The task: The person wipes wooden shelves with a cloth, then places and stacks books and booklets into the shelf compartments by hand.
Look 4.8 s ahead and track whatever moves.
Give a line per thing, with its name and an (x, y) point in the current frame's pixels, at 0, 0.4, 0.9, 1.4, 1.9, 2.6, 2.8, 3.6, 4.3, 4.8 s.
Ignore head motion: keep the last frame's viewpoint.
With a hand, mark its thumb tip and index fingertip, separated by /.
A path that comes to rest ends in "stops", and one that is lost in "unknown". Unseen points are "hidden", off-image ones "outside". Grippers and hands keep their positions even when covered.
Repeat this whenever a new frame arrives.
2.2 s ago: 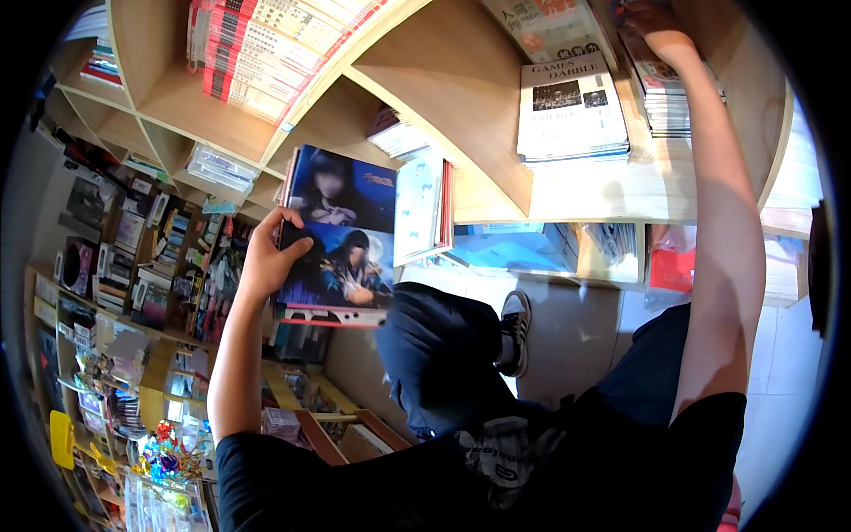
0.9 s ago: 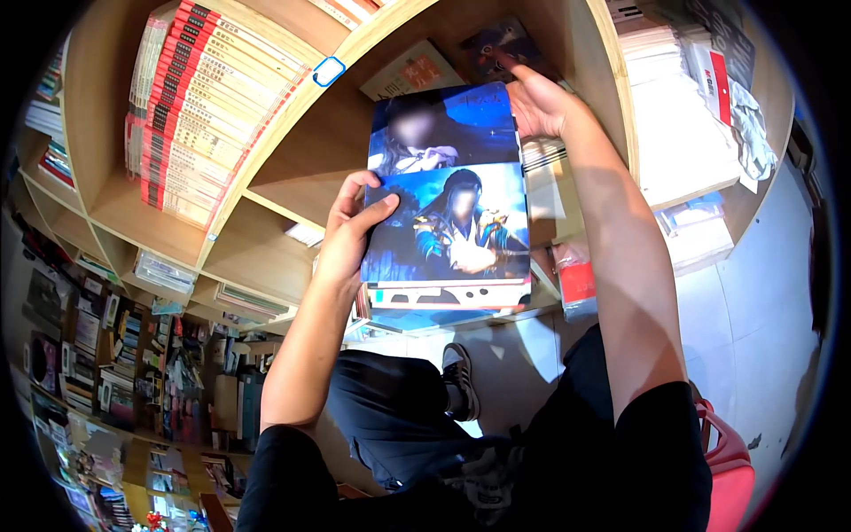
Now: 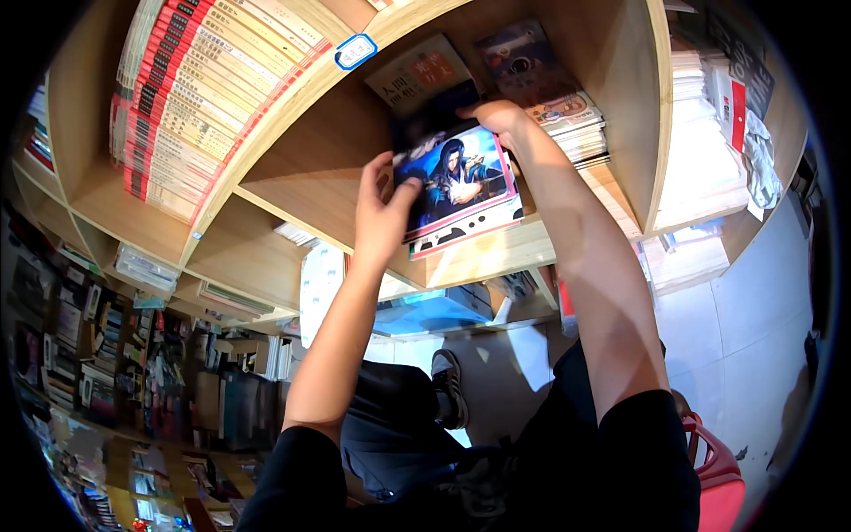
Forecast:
left hand: (419, 187)/(398, 158) (464, 235)/(449, 174) (483, 217)/(459, 163) (485, 203)/(452, 166) (480, 206)/(433, 175) (407, 327)/(385, 290) (396, 313)/(376, 277) (300, 319)/(301, 328) (367, 310)/(320, 292) (357, 316)/(322, 283)
right hand: (451, 112)/(455, 118) (460, 117)/(466, 99) (450, 113)/(446, 92) (456, 116)/(451, 92) (459, 115)/(458, 92) (451, 106)/(463, 87) (447, 103)/(460, 86) (446, 109)/(456, 95) (440, 111)/(463, 89) (433, 111)/(453, 89)

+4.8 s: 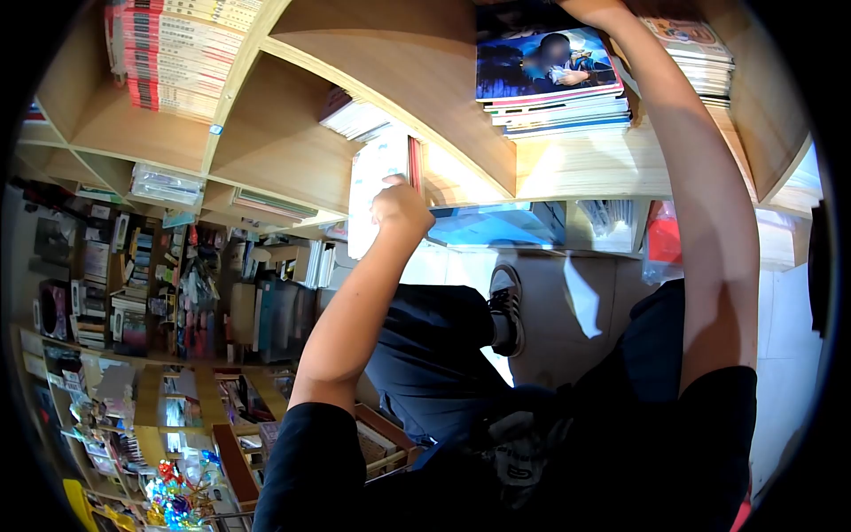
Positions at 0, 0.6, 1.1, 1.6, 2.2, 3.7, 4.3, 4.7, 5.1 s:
white copybook stack with green header: (382, 186) (377, 169) (350, 251) (467, 343) (600, 84) (521, 39) stops
left hand: (422, 224)/(381, 182) (365, 226)/(344, 197) (304, 282)/(312, 262) (413, 388)/(427, 334) (492, 167)/(531, 135) (487, 218)/(517, 215) (398, 292)/(411, 278) (415, 381)/(416, 380) (451, 456)/(451, 456)
right hand: outside outside outside (587, 377)/(594, 354) (701, 115)/(678, 108) (543, 42)/(559, 1) (534, 104)/(490, 32) (502, 261)/(483, 214) (462, 399)/(462, 378)

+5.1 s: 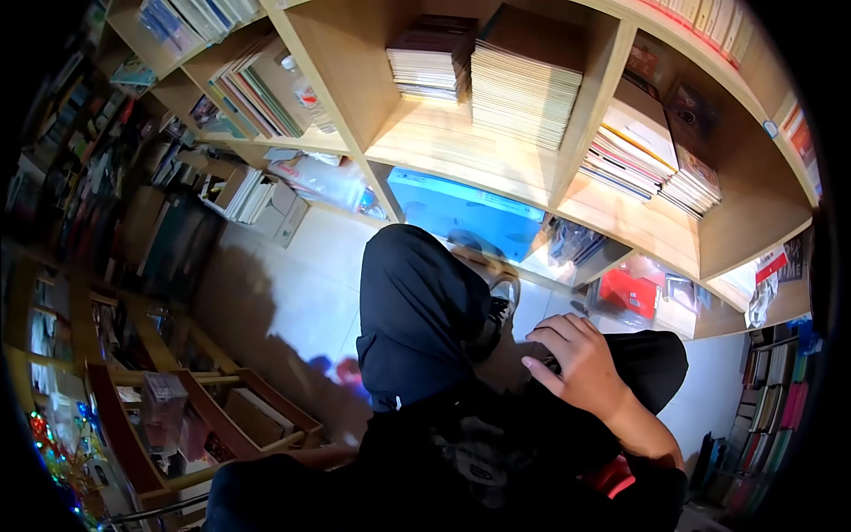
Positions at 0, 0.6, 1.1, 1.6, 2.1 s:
left hand: (373, 443)/(370, 443) (354, 421)/(347, 416) (404, 405)/(400, 396) (341, 437)/(353, 429) (340, 433)/(337, 440)
right hand: (534, 361)/(540, 340) (511, 406)/(516, 392) (433, 405)/(437, 391) (456, 405)/(464, 395) (462, 398)/(475, 386)

